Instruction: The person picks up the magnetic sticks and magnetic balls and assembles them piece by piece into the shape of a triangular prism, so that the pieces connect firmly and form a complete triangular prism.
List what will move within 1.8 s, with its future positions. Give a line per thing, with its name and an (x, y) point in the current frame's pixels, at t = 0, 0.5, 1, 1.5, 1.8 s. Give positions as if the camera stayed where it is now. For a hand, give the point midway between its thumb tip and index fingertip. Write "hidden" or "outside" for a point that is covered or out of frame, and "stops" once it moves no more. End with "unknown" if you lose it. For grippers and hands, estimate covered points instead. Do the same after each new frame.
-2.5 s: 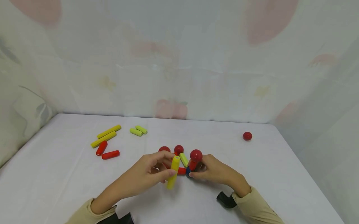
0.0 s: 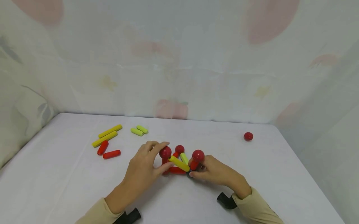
left hand: (167, 156) (165, 156) (162, 167) (153, 162) (140, 154)

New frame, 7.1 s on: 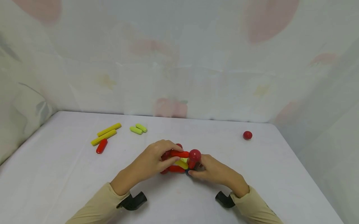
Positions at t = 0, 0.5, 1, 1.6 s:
left hand: (176, 157) (174, 154) (165, 145) (152, 137)
right hand: (185, 173) (185, 172) (186, 171) (190, 167)

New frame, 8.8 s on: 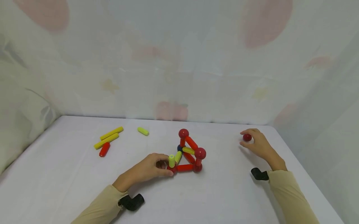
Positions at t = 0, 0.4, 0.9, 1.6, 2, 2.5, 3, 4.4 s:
red magnetic ball: (247, 138) (247, 138) (239, 138) (227, 137) (219, 137) (210, 137) (194, 141) (172, 152)
right hand: (238, 139) (240, 140) (234, 139) (222, 137) (213, 139) (204, 139) (188, 143) (167, 154)

